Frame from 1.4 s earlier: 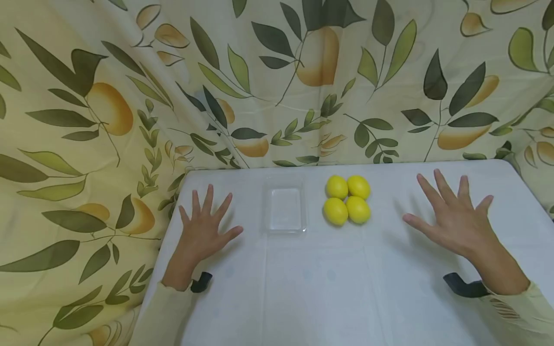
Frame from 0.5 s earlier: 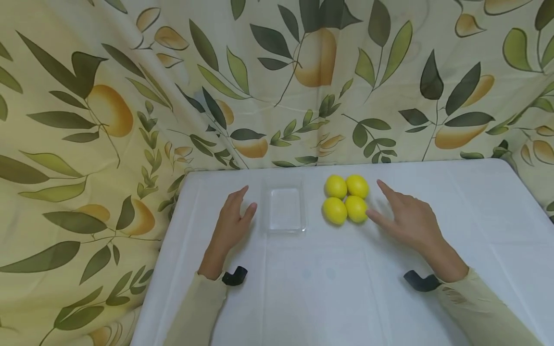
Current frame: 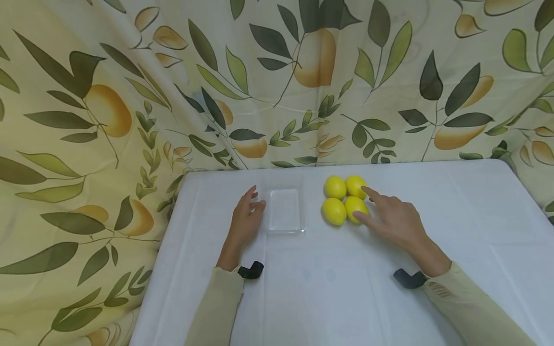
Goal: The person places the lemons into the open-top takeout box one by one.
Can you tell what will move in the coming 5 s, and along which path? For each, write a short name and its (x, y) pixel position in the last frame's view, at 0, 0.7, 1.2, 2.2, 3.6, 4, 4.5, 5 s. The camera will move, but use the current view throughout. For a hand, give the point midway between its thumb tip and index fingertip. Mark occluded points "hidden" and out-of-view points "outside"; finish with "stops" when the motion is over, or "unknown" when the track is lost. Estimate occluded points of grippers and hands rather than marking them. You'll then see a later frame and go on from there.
yellow lemon: (356, 209) (356, 208) (357, 208) (360, 204) (308, 184) (294, 185) (281, 188) (277, 188)
right hand: (370, 201) (361, 206) (361, 208) (366, 202) (312, 183) (298, 185) (284, 186) (281, 187)

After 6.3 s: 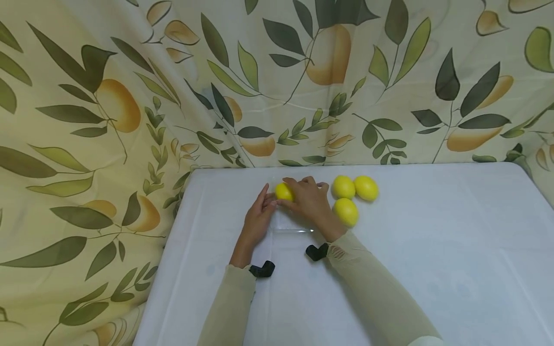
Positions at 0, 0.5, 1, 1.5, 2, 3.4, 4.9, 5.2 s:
yellow lemon: (366, 188) (366, 188) (366, 188) (366, 188) (366, 188) (366, 184) (309, 182) (302, 183)
right hand: (289, 190) (303, 180) (353, 167) (378, 175) (374, 180) (375, 177) (317, 177) (309, 179)

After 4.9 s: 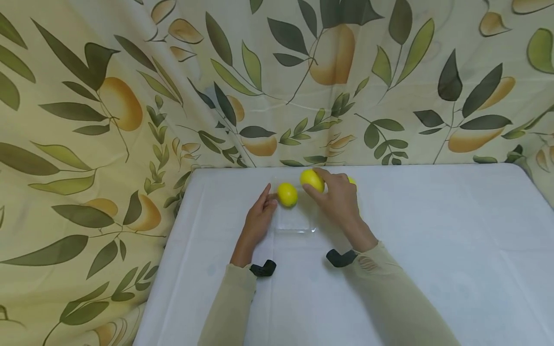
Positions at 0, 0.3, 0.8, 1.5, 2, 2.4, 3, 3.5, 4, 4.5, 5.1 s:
yellow lemon: (312, 182) (304, 183) (300, 184) (302, 186) (302, 186) (302, 189) (299, 193) (293, 196) stops
right hand: (319, 177) (311, 179) (306, 181) (308, 181) (308, 183) (310, 186) (309, 187) (320, 181) (345, 174) (355, 177) (354, 182)

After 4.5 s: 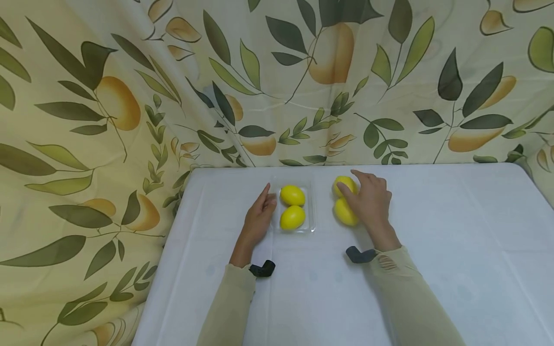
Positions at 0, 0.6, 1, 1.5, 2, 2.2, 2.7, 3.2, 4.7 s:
yellow lemon: (345, 186) (344, 187) (345, 188) (345, 187) (337, 179) (328, 178) (310, 181) (303, 183) (300, 184)
right hand: (355, 177) (354, 182) (356, 183) (357, 182) (347, 176) (338, 174) (319, 178) (312, 179) (306, 180)

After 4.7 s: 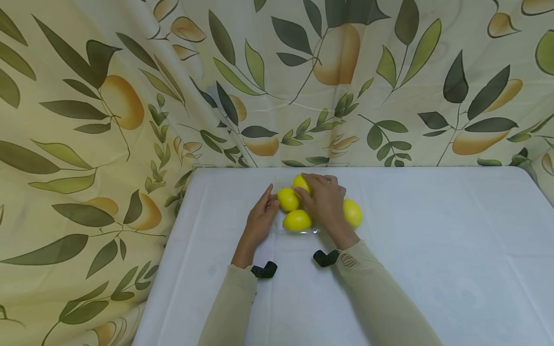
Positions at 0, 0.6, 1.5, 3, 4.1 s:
yellow lemon: (352, 213) (352, 213) (352, 213) (348, 212) (345, 204)
right hand: (309, 181) (309, 185) (334, 174) (355, 207) (348, 199)

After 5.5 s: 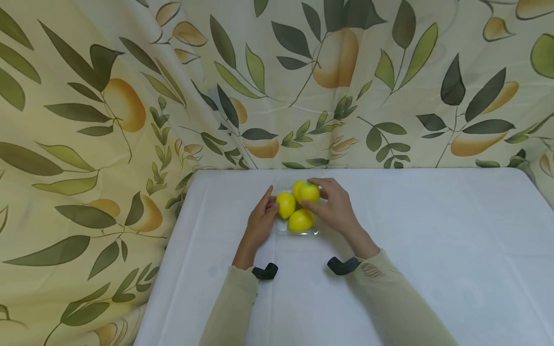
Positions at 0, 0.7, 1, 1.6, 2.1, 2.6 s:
right hand: (313, 191) (315, 195) (314, 196) (310, 199) stops

